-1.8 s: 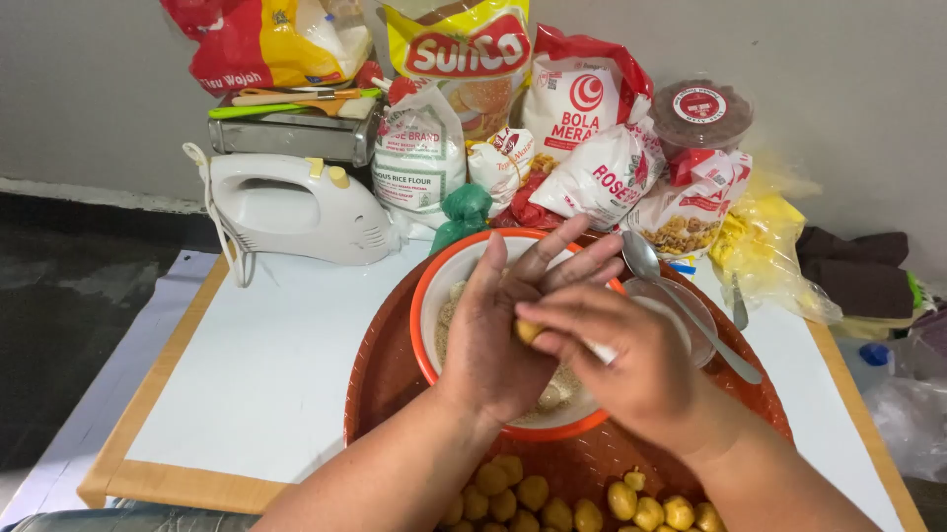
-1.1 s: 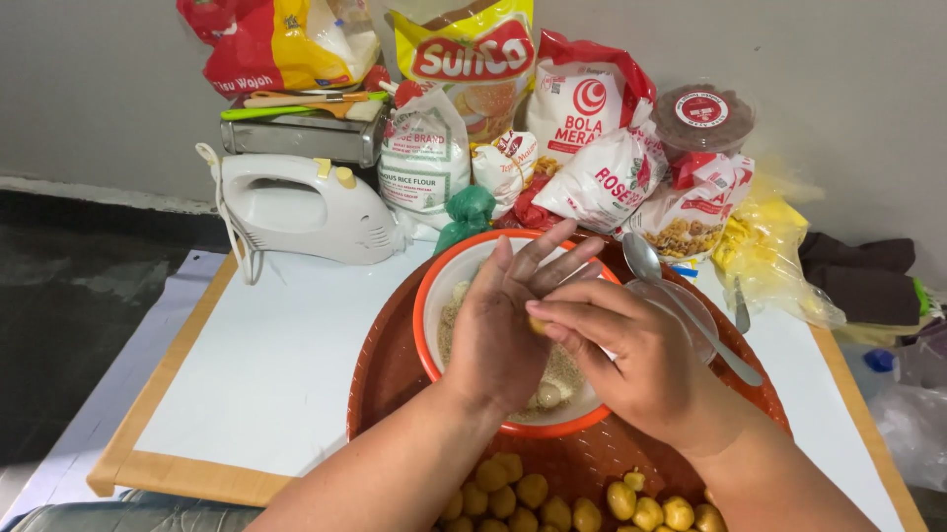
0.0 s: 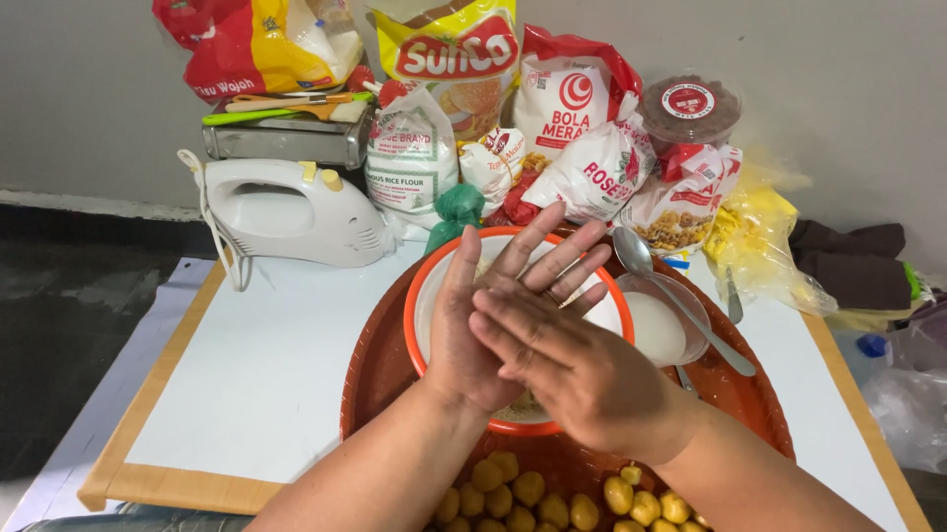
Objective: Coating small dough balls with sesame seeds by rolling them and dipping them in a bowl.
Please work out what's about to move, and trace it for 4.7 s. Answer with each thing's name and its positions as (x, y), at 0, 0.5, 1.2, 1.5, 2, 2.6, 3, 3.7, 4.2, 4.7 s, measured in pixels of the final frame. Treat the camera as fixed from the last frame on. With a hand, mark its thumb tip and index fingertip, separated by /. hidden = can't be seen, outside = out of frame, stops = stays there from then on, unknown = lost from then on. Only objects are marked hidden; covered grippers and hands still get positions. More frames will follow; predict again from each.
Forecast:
yellow dough ball: hidden hidden hidden hidden (510, 308) hidden hidden (506, 308) (490, 320) hidden
left hand: (476, 229)/(565, 208) (466, 226)/(561, 204) (472, 229)/(569, 206) (475, 232)/(563, 206) (456, 225)/(551, 205) (471, 228)/(571, 205) (461, 225)/(568, 210) (460, 222)/(563, 204) (433, 216)/(522, 175) (484, 233)/(569, 209)
right hand: (506, 367)/(479, 326) (492, 383)/(469, 316) (516, 376)/(486, 318) (500, 420)/(463, 359) (524, 354)/(503, 289) (505, 399)/(473, 331) (512, 368)/(491, 293) (526, 351)/(496, 292) (520, 418)/(484, 349) (503, 391)/(478, 321)

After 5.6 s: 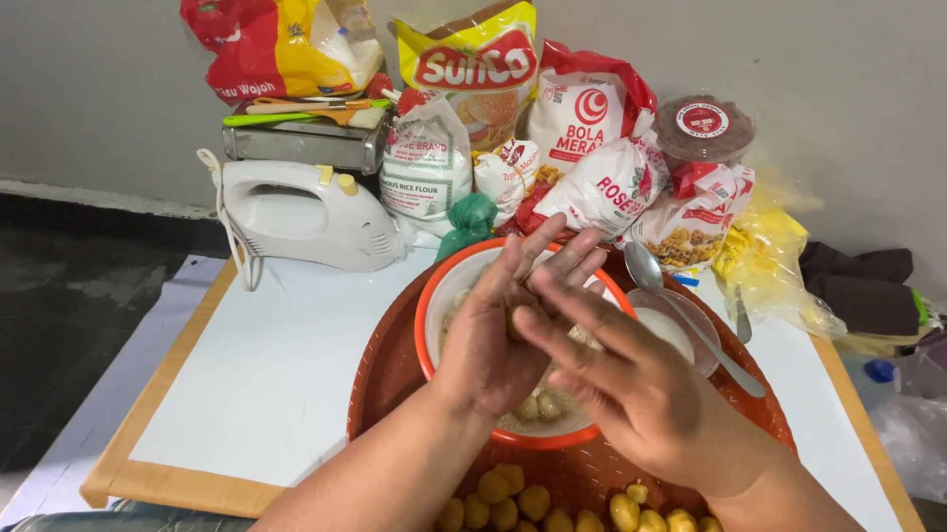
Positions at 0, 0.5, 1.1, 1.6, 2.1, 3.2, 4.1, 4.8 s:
yellow dough ball: hidden (580, 296) (595, 287) (591, 289) (585, 279) (585, 284) (590, 281) (594, 281)
tiny yellow dough scrap: hidden hidden hidden hidden (648, 385) (654, 483) stops
left hand: (516, 240)/(565, 220) (546, 261)/(593, 231) (598, 299)/(609, 259) (594, 298)/(607, 273) (571, 277)/(591, 252) (567, 281)/(597, 250) (578, 287)/(588, 259) (582, 293)/(589, 262)
right hand: (558, 377)/(519, 323) (586, 318)/(591, 270) (618, 302)/(612, 281) (617, 307)/(616, 293) (676, 390)/(650, 384) (591, 294)/(580, 269) (595, 294)/(593, 274) (603, 290)/(602, 284)

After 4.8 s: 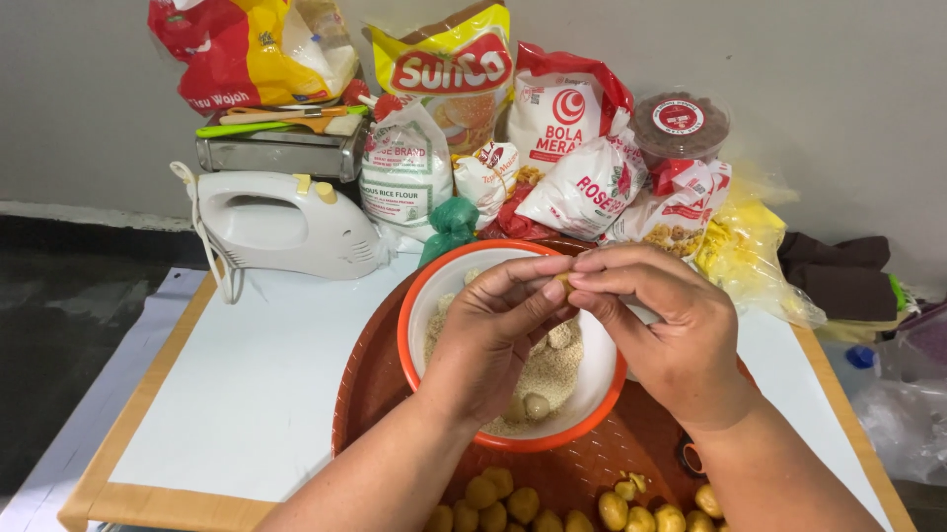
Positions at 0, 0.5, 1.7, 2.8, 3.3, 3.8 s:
yellow dough ball: (567, 284) (573, 293) (566, 294) (503, 319) hidden hidden
left hand: (556, 296)/(563, 264) (558, 297)/(562, 248) (548, 287)/(550, 265) (432, 234)/(530, 197) (421, 236)/(510, 202) (460, 243)/(563, 231)
right hand: (575, 293)/(574, 286) (599, 287)/(572, 273) (564, 303)/(560, 268) (518, 370)/(500, 301) (492, 454)/(460, 366) (503, 394)/(488, 302)

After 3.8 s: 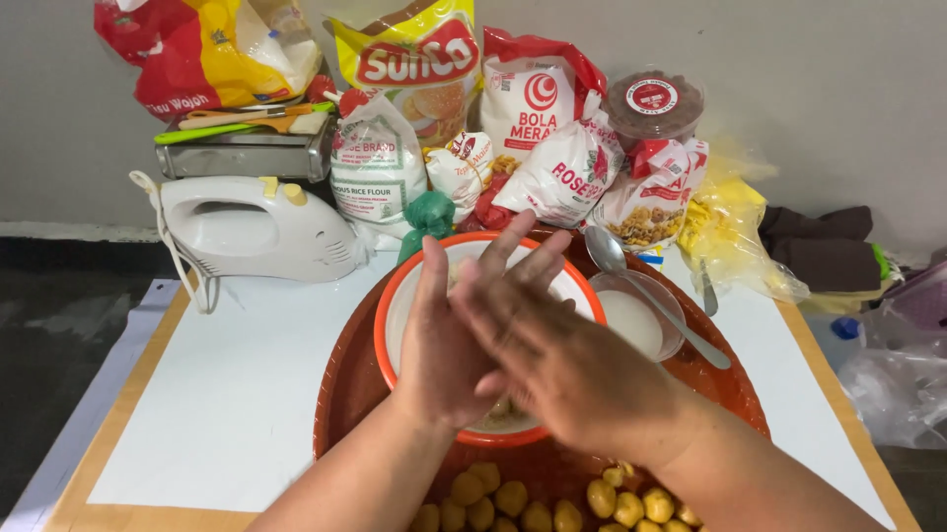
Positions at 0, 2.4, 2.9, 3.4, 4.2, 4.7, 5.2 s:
left hand: (427, 237)/(534, 219) (465, 267)/(538, 220) (374, 229)/(474, 184) (412, 233)/(511, 207) (399, 228)/(503, 204) (372, 233)/(474, 186) (410, 237)/(515, 208)
right hand: (479, 390)/(457, 297) (472, 411)/(438, 334) (485, 404)/(449, 338) (465, 427)/(428, 344) (478, 385)/(456, 304) (473, 434)/(436, 355) (472, 395)/(446, 313)

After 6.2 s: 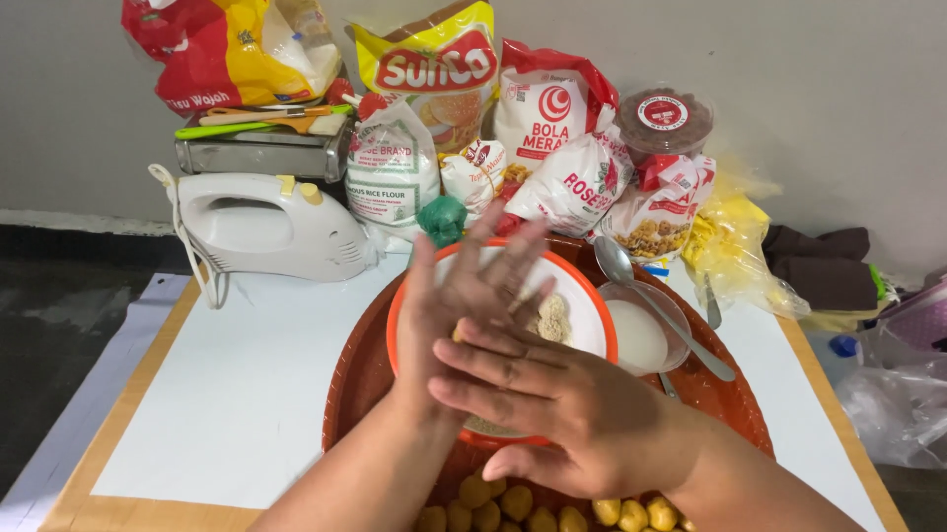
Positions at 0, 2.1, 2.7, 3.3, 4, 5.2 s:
yellow dough ball: (460, 335) (470, 328) (491, 309) (490, 314) (488, 319) hidden
left hand: (424, 237)/(508, 211) (405, 235)/(498, 197) (421, 232)/(516, 202) (442, 237)/(530, 210) (427, 234)/(522, 203) (407, 235)/(488, 192)
right hand: (485, 458)/(446, 373) (503, 414)/(472, 340) (505, 396)/(483, 327) (495, 388)/(471, 314) (501, 383)/(480, 313) (499, 425)/(465, 354)

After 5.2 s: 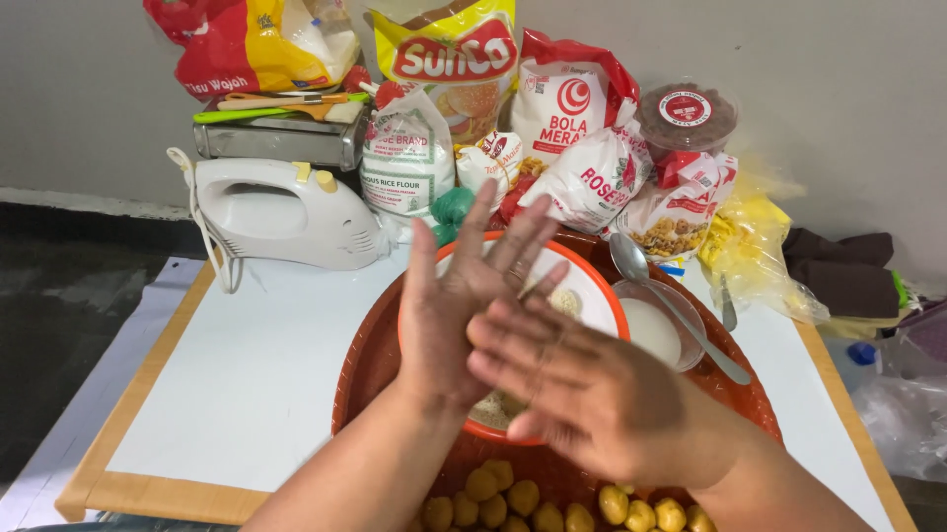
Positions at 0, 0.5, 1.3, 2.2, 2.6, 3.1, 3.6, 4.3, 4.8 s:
yellow dough ball: hidden hidden (499, 299) hidden hidden (486, 318) hidden hidden (497, 308)
left hand: (421, 223)/(504, 182) (452, 229)/(535, 192) (429, 219)/(518, 175) (451, 226)/(547, 201) (454, 229)/(553, 206) (423, 222)/(520, 188) (446, 231)/(544, 204) (484, 265)/(557, 221) (424, 222)/(522, 188)
right hand: (509, 417)/(478, 345) (498, 393)/(478, 319) (512, 371)/(495, 302) (494, 426)/(463, 345) (493, 411)/(474, 324) (508, 417)/(481, 339) (494, 421)/(470, 336) (496, 412)/(475, 323) (516, 389)/(496, 313)

